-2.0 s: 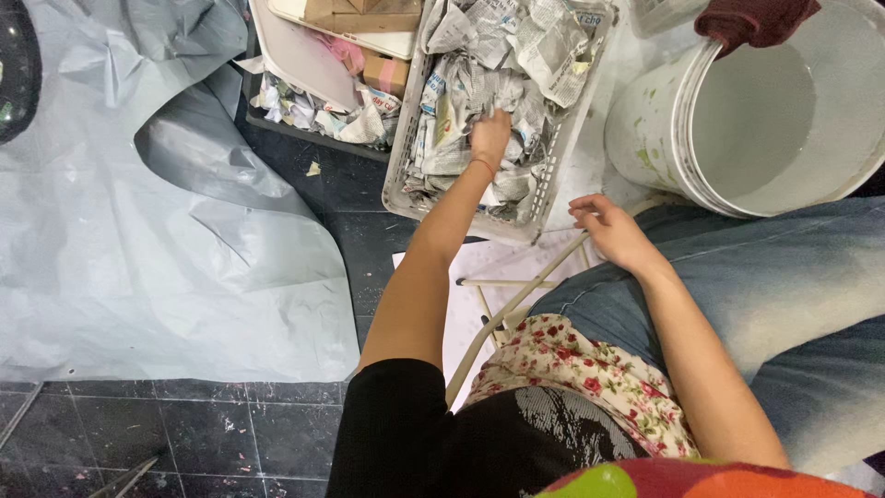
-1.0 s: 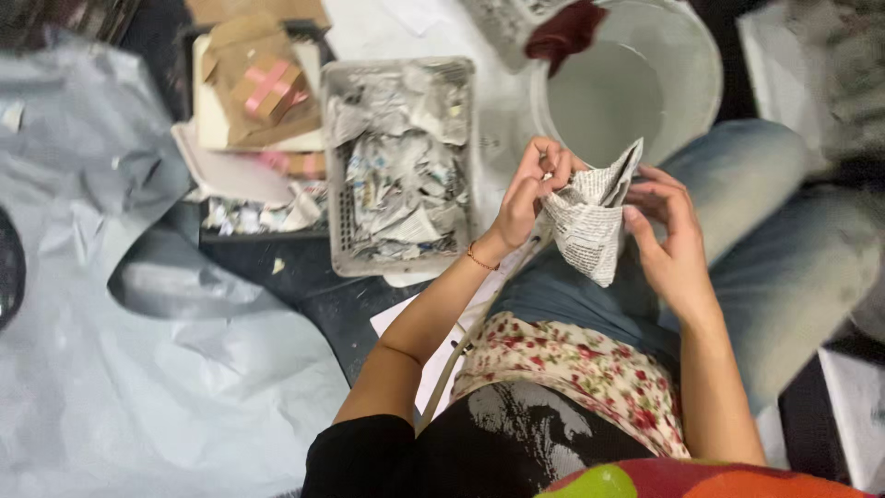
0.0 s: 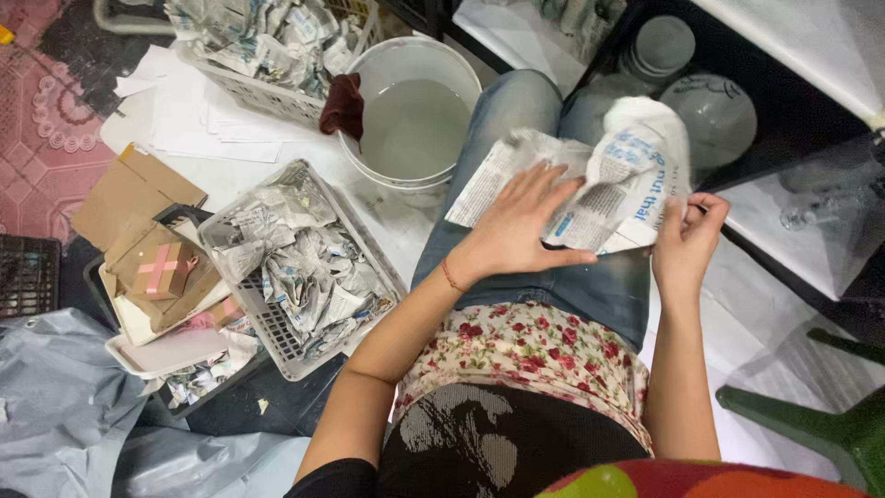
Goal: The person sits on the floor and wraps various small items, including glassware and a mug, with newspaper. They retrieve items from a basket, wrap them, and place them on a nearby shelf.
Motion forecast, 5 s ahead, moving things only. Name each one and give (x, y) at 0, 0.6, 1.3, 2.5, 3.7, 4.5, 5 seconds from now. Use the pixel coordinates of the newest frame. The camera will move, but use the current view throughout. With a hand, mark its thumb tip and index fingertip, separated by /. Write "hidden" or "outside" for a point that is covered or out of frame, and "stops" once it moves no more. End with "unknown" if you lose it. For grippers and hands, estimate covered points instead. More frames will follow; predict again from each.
large newspaper sheet: (588, 187) (604, 188) (593, 208) (608, 194) (642, 166) (654, 178) (614, 180)
tall clear ribbed glass: hidden hidden (857, 180) (857, 180) hidden (837, 280) (834, 299)
left hand: (579, 256)/(573, 181) (660, 89)/(632, 81) (628, 165)/(641, 151) (665, 294)/(670, 292) (714, 277)/(725, 273) (701, 280)/(707, 270) (650, 311)/(659, 309)
right hand: (669, 199)/(690, 198) (650, 249)/(657, 241) (643, 264)/(640, 234) (726, 282)/(727, 256) (821, 208)/(829, 197) (771, 301)/(786, 305) (762, 336)/(791, 352)

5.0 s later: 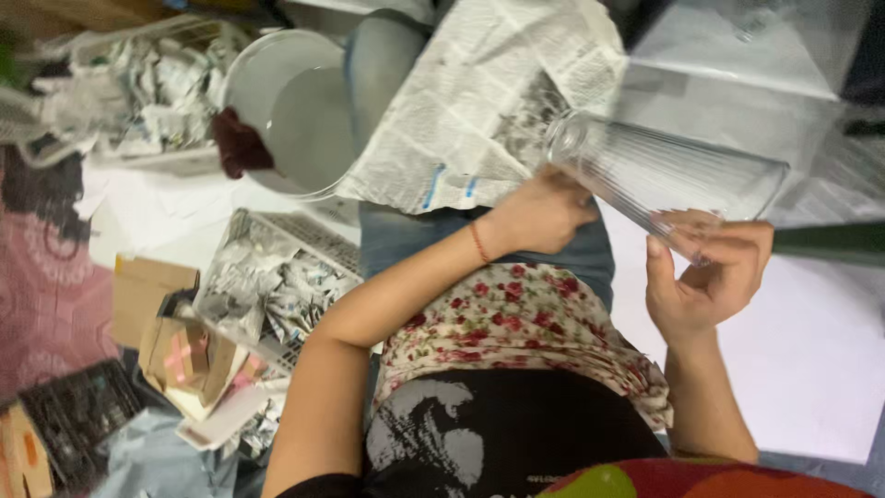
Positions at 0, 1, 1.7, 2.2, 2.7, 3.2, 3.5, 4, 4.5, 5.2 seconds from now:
large newspaper sheet: (477, 111) (431, 122) (451, 103) (465, 112) (458, 110) (509, 98) (507, 83) (511, 96) (517, 99) (539, 156)
tall clear ribbed glass: (664, 180) (493, 188) (500, 203) hidden hidden hidden hidden hidden hidden hidden
left hand: (575, 228)/(587, 219) (468, 234)/(486, 223) (506, 233)/(531, 231) (537, 188)/(535, 174) (524, 164)/(532, 137) (492, 181)/(505, 142) (502, 136)/(523, 108) (528, 171)/(540, 141) (558, 204)/(511, 121) (463, 135)/(463, 102)
right hand: (652, 229)/(683, 236) (450, 163)/(476, 129) (463, 153)/(460, 122) (552, 144)/(532, 142) (514, 217)/(530, 172) (532, 188)/(575, 132) (524, 198)/(573, 147) (526, 205)/(554, 158) (507, 214)/(590, 145) (533, 238)/(545, 185)

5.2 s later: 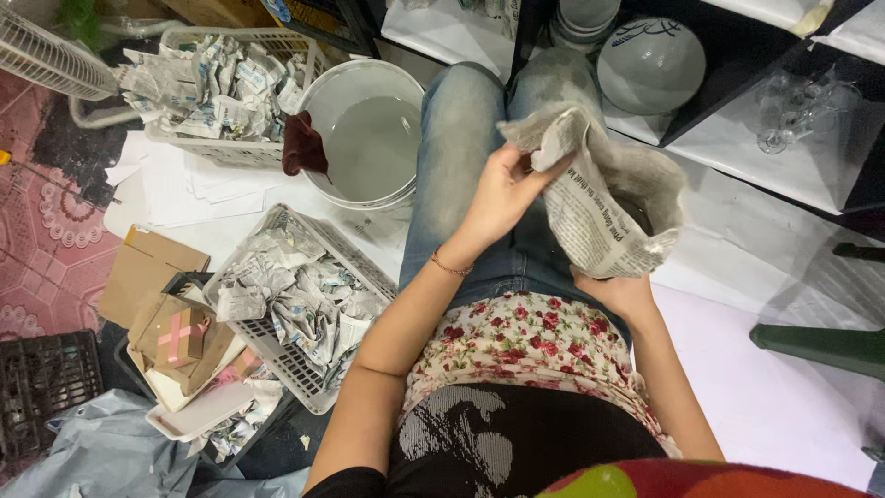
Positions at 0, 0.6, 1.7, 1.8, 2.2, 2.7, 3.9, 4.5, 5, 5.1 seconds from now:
large newspaper sheet: (606, 201) (606, 252) (594, 240) (596, 236) (565, 222) (439, 152) (489, 24) outside outside outside
left hand: (556, 166)/(560, 141) (594, 239)/(606, 224) (582, 246)/(593, 220) (590, 258)/(593, 235) (572, 268)/(569, 235) (484, 188)/(415, 117) (489, 44)/(490, 25) (540, 30)/outside (492, 37)/(484, 19) (461, 59)/(466, 49)
right hand: (576, 274)/(595, 230) (566, 284)/(600, 224) (564, 270)/(605, 217) (565, 267)/(607, 216) (555, 256)/(594, 203) (477, 180)/(482, 120) (495, 20)/outside (536, 30)/outside (491, 52)/(478, 0) (447, 63)/(427, 36)

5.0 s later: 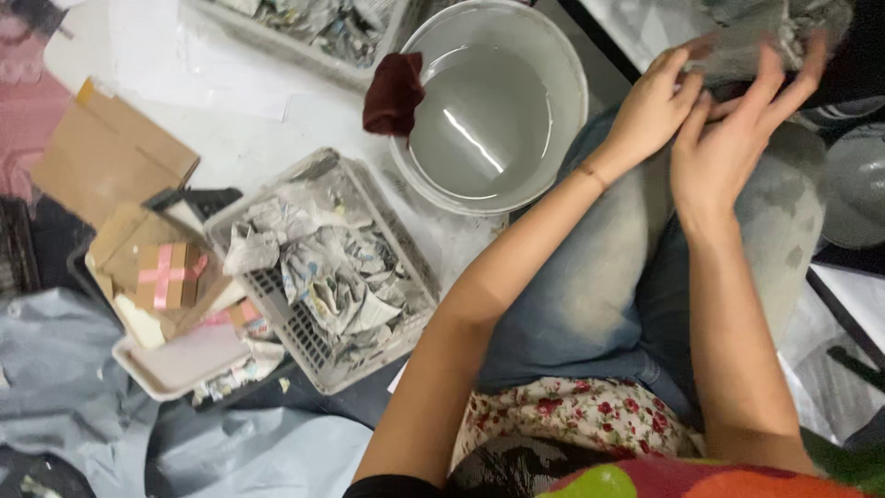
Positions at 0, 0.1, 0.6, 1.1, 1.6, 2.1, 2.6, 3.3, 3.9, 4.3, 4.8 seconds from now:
large newspaper sheet: (767, 35) (804, 59) stops
crumpled newspaper scrap: hidden hidden hidden hidden hidden hidden hidden (273, 148) (260, 88) stops
left hand: (701, 70)/(705, 38) (659, 90)/(667, 74) (379, 193)/(363, 185) (364, 235)/(327, 224) (346, 222)/(296, 202) (298, 262)/(298, 257) (338, 252)/(308, 248) (317, 210)/(282, 186) (260, 194)/(237, 176) (274, 212)/(227, 201) (296, 272)/(282, 274)
right hand: (714, 117)/(766, 58) (665, 115)/(675, 74) (415, 252)/(392, 227) (411, 237)/(401, 228) (369, 271)/(353, 264) (353, 277)/(334, 250) (372, 262)/(351, 230) (377, 266)/(357, 244) (374, 266)/(358, 246) (378, 268)/(362, 250) (362, 269)/(353, 244)

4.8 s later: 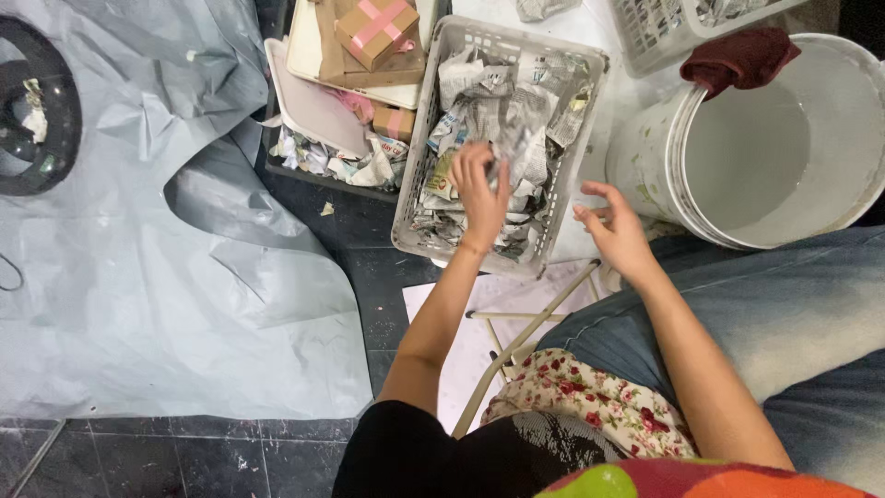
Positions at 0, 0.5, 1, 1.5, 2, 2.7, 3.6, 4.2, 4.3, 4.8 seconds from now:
small newspaper sheet: (501, 149) (732, 303) (871, 447) (863, 462) outside outside outside outside outside outside
folded newspaper scrap: hidden (660, 227) (606, 160) (539, 131) stops
left hand: (510, 162)/(498, 153) (677, 302)/(684, 249) (749, 371)/(765, 321) (818, 453)/(841, 423) (882, 437)/(883, 421) outside outside outside outside outside
right hand: (578, 211)/(585, 187) (736, 315)/(748, 302) outside outside outside outside outside outside outside outside

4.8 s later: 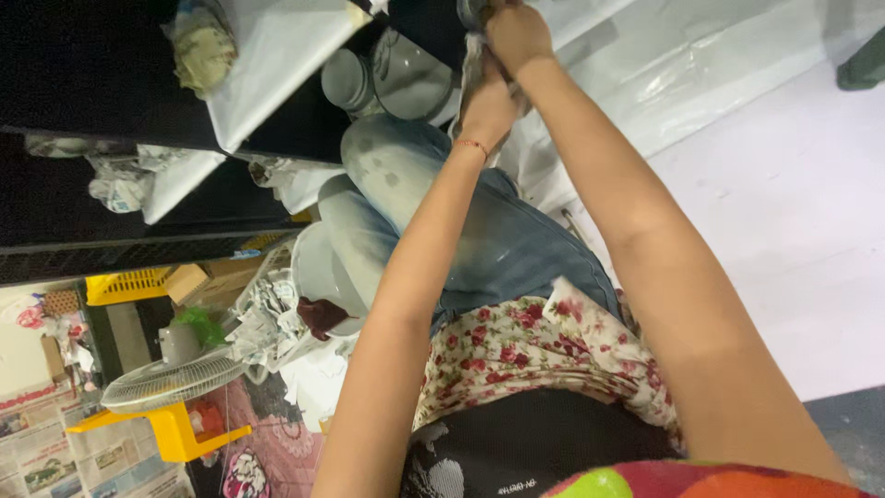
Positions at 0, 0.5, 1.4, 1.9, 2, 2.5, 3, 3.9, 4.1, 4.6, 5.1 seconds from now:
small newspaper sheet: (484, 90) (484, 147) (403, 282) (395, 312) (394, 314) (397, 307) (414, 297) (412, 298) (377, 282) (375, 273) (364, 280)
small glass with blue print: (477, 11) (544, 64) (391, 238) (371, 249) (369, 254) (375, 250) (382, 261) (376, 253) (353, 244) (341, 233) (330, 247)
left hand: (518, 89)/(495, 58) (507, 193)/(522, 181) (401, 328)/(397, 323) (390, 350)/(380, 344) (390, 356)/(381, 351) (372, 371)/(372, 346) (383, 280)/(377, 239) (377, 286)/(369, 239) (361, 264)/(338, 230) (384, 289)/(337, 256) (345, 270)/(275, 234)
right hand: (496, 21)/(497, 15) (547, 112)/(549, 102) (407, 230)/(408, 235) (386, 241)/(388, 246) (385, 241)/(385, 246) (397, 257)/(397, 248) (405, 291)/(400, 281) (393, 271)/(401, 253) (366, 267)/(332, 196) (372, 253)/(338, 201) (367, 260)/(323, 216)

